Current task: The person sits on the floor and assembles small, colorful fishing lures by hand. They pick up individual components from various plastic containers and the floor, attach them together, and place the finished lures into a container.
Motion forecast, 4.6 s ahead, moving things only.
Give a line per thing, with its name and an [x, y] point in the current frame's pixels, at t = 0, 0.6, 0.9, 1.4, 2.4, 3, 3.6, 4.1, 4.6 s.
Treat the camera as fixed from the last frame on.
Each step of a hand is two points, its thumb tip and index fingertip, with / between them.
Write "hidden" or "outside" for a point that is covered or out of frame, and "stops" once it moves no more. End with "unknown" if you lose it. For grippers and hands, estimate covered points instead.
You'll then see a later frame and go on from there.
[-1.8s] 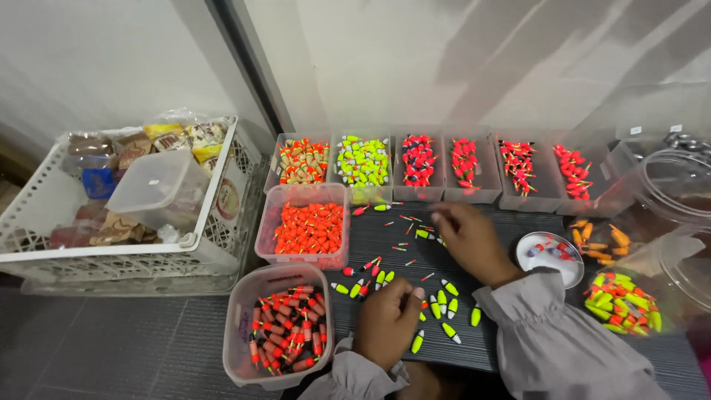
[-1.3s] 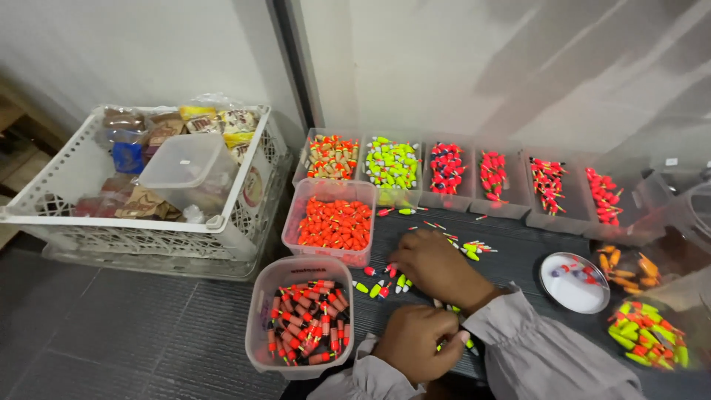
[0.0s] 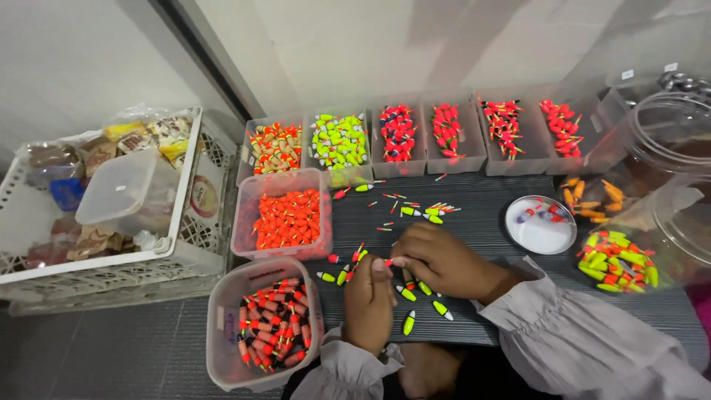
slim red and black float: [388, 263] [406, 218] hidden hidden hidden hidden hidden hidden hidden
tan float with orange tip: [408, 279] [408, 279] [408, 279] [403, 276] [370, 267] [377, 269] [377, 270] [375, 264] [371, 274]
thin red and white stem: hidden [415, 254] [415, 254] [414, 254] [413, 255] [395, 259] [392, 261] hidden hidden
left hand: [378, 260]/[389, 280] [379, 262]/[383, 262] [374, 267]/[386, 277] [378, 314]/[384, 319] [383, 271]/[376, 267] [385, 274]/[388, 262] [385, 275]/[390, 264] [371, 266]/[380, 255] [387, 273]/[381, 265]
right hand: [396, 260]/[394, 263] [419, 218]/[417, 216] [519, 130]/[505, 154] [424, 276]/[397, 282] [420, 252]/[416, 253] [399, 255]/[391, 257] [396, 255]/[391, 257] [398, 251]/[394, 249] [391, 264]/[390, 266]

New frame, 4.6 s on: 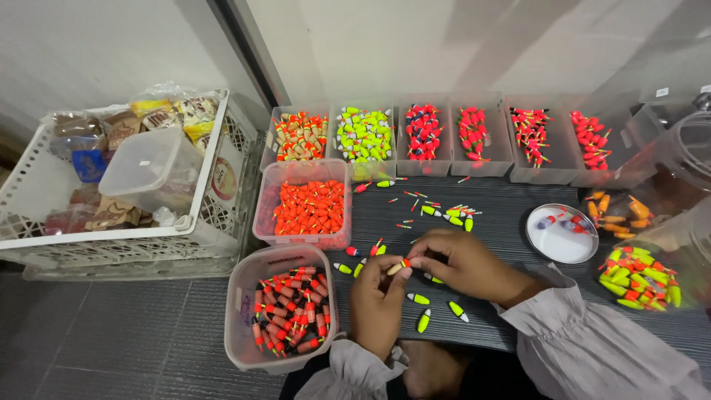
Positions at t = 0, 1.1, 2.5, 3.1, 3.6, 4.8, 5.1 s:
slim red float with dark base: [374, 249] [374, 249] [367, 248] [404, 268] [417, 264] hidden hidden
left hand: [406, 270]/[400, 261] [386, 262]/[393, 262] [400, 291]/[390, 301] [403, 271]/[407, 276] [410, 268]/[410, 272] stops
right hand: [412, 261]/[411, 262] [412, 261]/[412, 263] [378, 244]/[377, 242] [411, 266]/[415, 270] [425, 263]/[419, 266] [609, 129]/[604, 140] [452, 167]/[439, 153]

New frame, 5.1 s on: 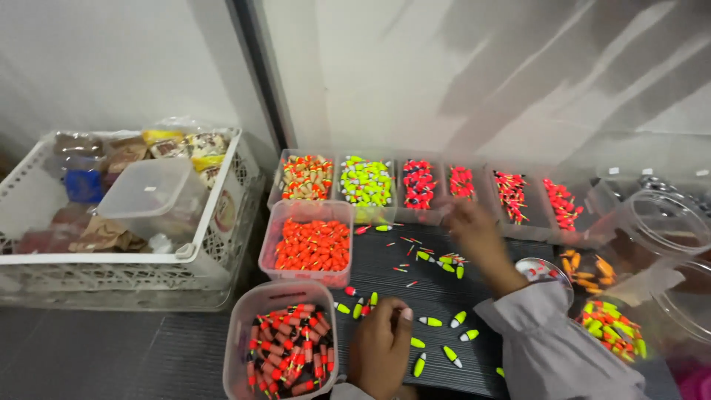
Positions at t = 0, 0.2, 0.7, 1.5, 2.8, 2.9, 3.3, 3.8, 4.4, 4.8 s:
red oval float: [361, 230] [361, 230] [382, 268] [407, 314] [422, 273] [457, 222] hidden hidden hidden hidden
round red and navy float: [350, 291] [350, 291] [350, 291] [350, 291] [350, 291] [350, 291] [350, 291] [386, 288] [403, 316] [403, 318]
thin red and white stem: hidden hidden hidden hidden hidden hidden hidden hidden [410, 285] [411, 309]
left hand: [408, 311]/[406, 309] [407, 316]/[405, 315] [378, 307]/[368, 290] [398, 306]/[400, 325] [408, 311]/[403, 301] [409, 314]/[406, 321] [434, 355]/[417, 366] [395, 317]/[387, 309] [408, 316]/[403, 314] [412, 320]/[402, 312]
right hand: [446, 218]/[435, 205] [378, 248]/[363, 234] [387, 272]/[399, 270] [421, 314]/[418, 311] [431, 276]/[434, 287] [467, 230]/[464, 235] [372, 283]/[372, 283] [385, 292]/[389, 291] [417, 286]/[415, 282] [420, 314]/[419, 308]

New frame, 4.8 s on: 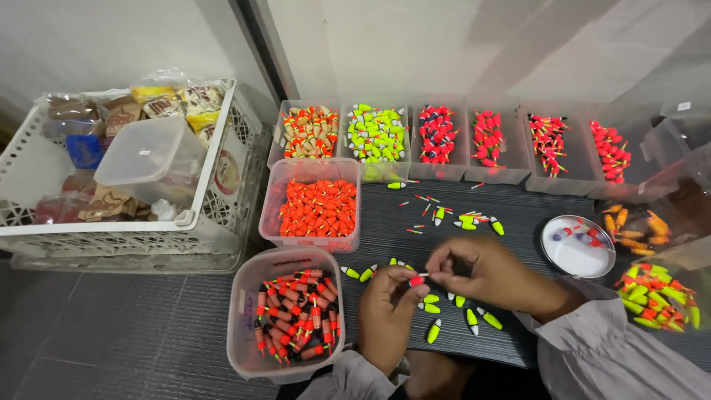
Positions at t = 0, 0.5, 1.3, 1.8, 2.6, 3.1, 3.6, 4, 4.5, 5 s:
round red and navy float: [416, 281] [414, 283] [408, 279] [410, 275] [409, 270] [409, 271] [441, 181] hidden hidden hidden
left hand: [424, 286]/[413, 277] [416, 281]/[416, 280] [404, 274]/[409, 276] [412, 277]/[413, 270] [401, 268]/[404, 270] [401, 269]/[403, 273] [407, 272]/[406, 293] [418, 303]/[396, 330] [431, 296]/[422, 293] [459, 346]/[436, 351]
right hand: [432, 279]/[431, 273] [428, 282]/[425, 279] [421, 273]/[418, 274] [423, 272]/[420, 277] [420, 270]/[419, 276] [420, 267]/[420, 274] [453, 183]/[458, 198] [450, 212]/[438, 203] [431, 297]/[421, 283] [392, 272]/[389, 262]

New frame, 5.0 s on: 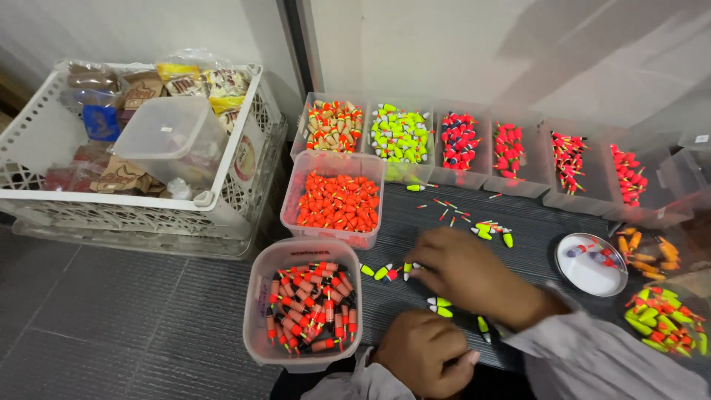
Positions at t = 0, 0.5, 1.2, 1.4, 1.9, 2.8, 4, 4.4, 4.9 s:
round red and navy float: [392, 274] [437, 284] [448, 285] [448, 283] [444, 288] hidden hidden hidden hidden
left hand: [476, 353]/[452, 355] [426, 281]/[422, 284] [441, 284]/[443, 291] [443, 286]/[441, 277] [435, 282]/[436, 299] [423, 286]/[427, 279] [434, 284]/[437, 272] stops
right hand: [409, 274]/[406, 263] [442, 289]/[442, 282] [462, 286]/[461, 292] [465, 285]/[462, 290] [456, 288]/[456, 294] [443, 190]/[443, 190] [460, 277]/[454, 271] [459, 277]/[453, 271] [458, 284]/[452, 280]

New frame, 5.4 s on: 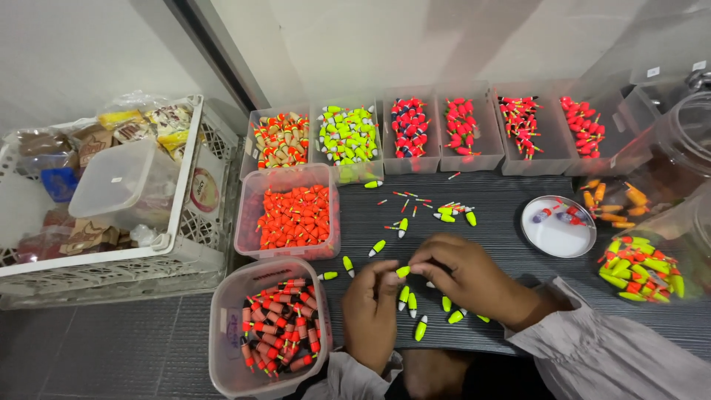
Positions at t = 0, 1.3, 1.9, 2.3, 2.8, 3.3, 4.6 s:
neon yellow float with white tip: [403, 271] [395, 254] hidden hidden hidden hidden hidden
neon yellow float with white tip: [402, 227] [402, 227] [402, 227] [407, 222] [409, 276] [416, 276] [410, 272]
left hand: [391, 273]/[397, 264] [390, 273]/[385, 258] [409, 251]/[399, 243] [407, 232]/[396, 229] [402, 280]/[405, 278] [405, 282]/[413, 274] [410, 278]/[413, 278]
right hand: [415, 267]/[412, 268] [401, 246]/[413, 258] [419, 213]/[415, 208] [428, 224]/[423, 214] [433, 271]/[429, 269] [437, 275]/[432, 275] [419, 265]/[421, 270]

